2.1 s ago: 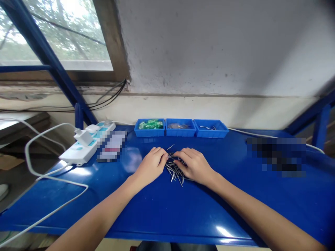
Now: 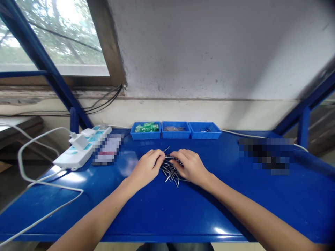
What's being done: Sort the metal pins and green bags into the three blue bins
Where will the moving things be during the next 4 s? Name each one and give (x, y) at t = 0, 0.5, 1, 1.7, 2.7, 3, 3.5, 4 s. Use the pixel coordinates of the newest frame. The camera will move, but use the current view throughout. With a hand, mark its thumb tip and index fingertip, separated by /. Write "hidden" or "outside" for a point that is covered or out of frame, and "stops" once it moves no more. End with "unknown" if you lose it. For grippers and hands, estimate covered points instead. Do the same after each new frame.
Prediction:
silver metal pin: (169, 157) (203, 131) hidden hidden hidden hidden hidden hidden
silver metal pin: hidden hidden (169, 158) (199, 124) hidden hidden hidden hidden
silver metal pin: (166, 149) (166, 149) (166, 149) (166, 149) (168, 154) (169, 155) (172, 150) hidden
left hand: (164, 156)/(165, 161) (158, 159)/(159, 161) (163, 156)/(167, 158) (163, 153)/(164, 151) (164, 152)/(168, 150) (167, 155)/(168, 153) (167, 155)/(168, 160) (162, 162)/(161, 166)
right hand: (172, 161)/(171, 158) (200, 134)/(205, 126) (172, 161)/(170, 160) (200, 131)/(202, 128) (173, 159)/(172, 158) (174, 157)/(174, 157) (180, 150)/(179, 151) (185, 148)/(185, 144)

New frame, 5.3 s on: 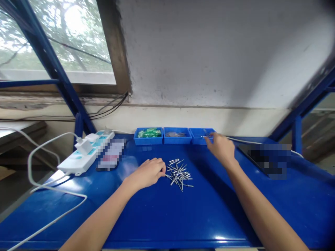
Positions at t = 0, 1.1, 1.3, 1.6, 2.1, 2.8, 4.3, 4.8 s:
silver metal pin: (168, 176) (183, 145) (206, 131) hidden hidden hidden hidden hidden
silver metal pin: hidden hidden hidden (172, 162) (173, 162) (171, 160) (195, 137) hidden
left hand: (164, 173)/(163, 175) (169, 167)/(168, 166) (166, 169)/(165, 172) (168, 160)/(169, 165) (171, 163)/(171, 165) (166, 156)/(167, 163) (172, 167)/(172, 166) (171, 164)/(172, 168)
right hand: (208, 137)/(211, 136) (190, 147)/(189, 147) (207, 135)/(213, 128) (176, 162)/(176, 161) (175, 163)/(176, 167) (174, 164)/(174, 163) (199, 142)/(197, 141) (182, 157)/(180, 153)

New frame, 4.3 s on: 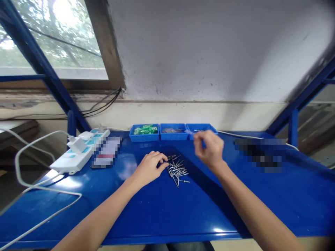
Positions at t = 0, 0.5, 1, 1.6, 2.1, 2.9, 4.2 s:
silver metal pin: hidden hidden (169, 156) (183, 137) hidden hidden hidden
silver metal pin: hidden hidden hidden hidden (167, 156) (186, 138) hidden
left hand: (168, 162)/(168, 162) (166, 160)/(167, 163) (165, 155)/(165, 154) (166, 159)/(167, 156) (162, 156)/(162, 159) (164, 161)/(166, 160) (166, 156)/(166, 157)
right hand: (194, 137)/(193, 136) (177, 153)/(176, 148) (173, 156)/(172, 157) (191, 139)/(189, 140) (179, 150)/(178, 148) (192, 139)/(190, 139) (199, 133)/(200, 132)

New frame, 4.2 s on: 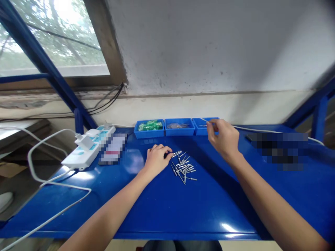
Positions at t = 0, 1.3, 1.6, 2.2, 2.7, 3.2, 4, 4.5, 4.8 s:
silver metal pin: hidden hidden hidden (176, 151) (175, 153) (174, 153) (173, 154) (213, 124) hidden
left hand: (171, 153)/(172, 154) (169, 150)/(171, 157) (171, 152)/(172, 155) (173, 158)/(174, 159) (171, 154)/(173, 154) (170, 153)/(172, 153) (170, 152)/(169, 161) (172, 152)/(170, 153) (167, 151)/(168, 154)
right hand: (206, 129)/(207, 128) (179, 152)/(179, 154) (179, 151)/(180, 153) (206, 132)/(210, 128) (177, 154)/(176, 156) (176, 155)/(175, 155) (176, 156)/(175, 155) (220, 125)/(216, 125) (206, 133)/(206, 130)

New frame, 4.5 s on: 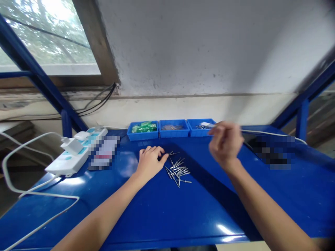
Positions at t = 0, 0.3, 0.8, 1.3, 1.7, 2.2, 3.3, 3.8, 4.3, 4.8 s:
silver metal pin: hidden hidden hidden hidden (170, 170) (168, 157) hidden hidden hidden hidden
silver metal pin: hidden hidden hidden hidden hidden hidden (167, 160) (169, 156) (191, 134) hidden
left hand: (166, 154)/(164, 155) (161, 153)/(162, 155) (163, 153)/(167, 153) (166, 155)/(168, 158) (165, 167)/(165, 168) (165, 157)/(165, 159) (162, 158)/(163, 163) (165, 156)/(167, 158) (170, 162)/(173, 160) (164, 155)/(165, 159)
right hand: (213, 126)/(209, 126) (200, 134)/(200, 131) (173, 154)/(173, 154) (177, 153)/(176, 152) (196, 136)/(198, 132) (170, 157)/(172, 158) (178, 154)/(177, 149) (172, 157)/(173, 157) (196, 135)/(194, 133) (173, 157)/(172, 155)

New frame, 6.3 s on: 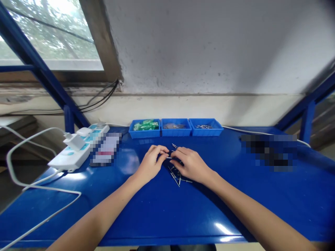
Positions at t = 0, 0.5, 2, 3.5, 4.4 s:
silver metal pin: hidden hidden hidden (168, 161) (199, 125)
left hand: (165, 154)/(168, 153) (167, 156)/(167, 164) (163, 154)/(162, 161) (165, 155)/(165, 161) (168, 156)/(170, 152)
right hand: (172, 160)/(171, 159) (172, 161)/(172, 161) (173, 160)/(172, 160) (173, 164)/(173, 160) (202, 133)/(201, 131)

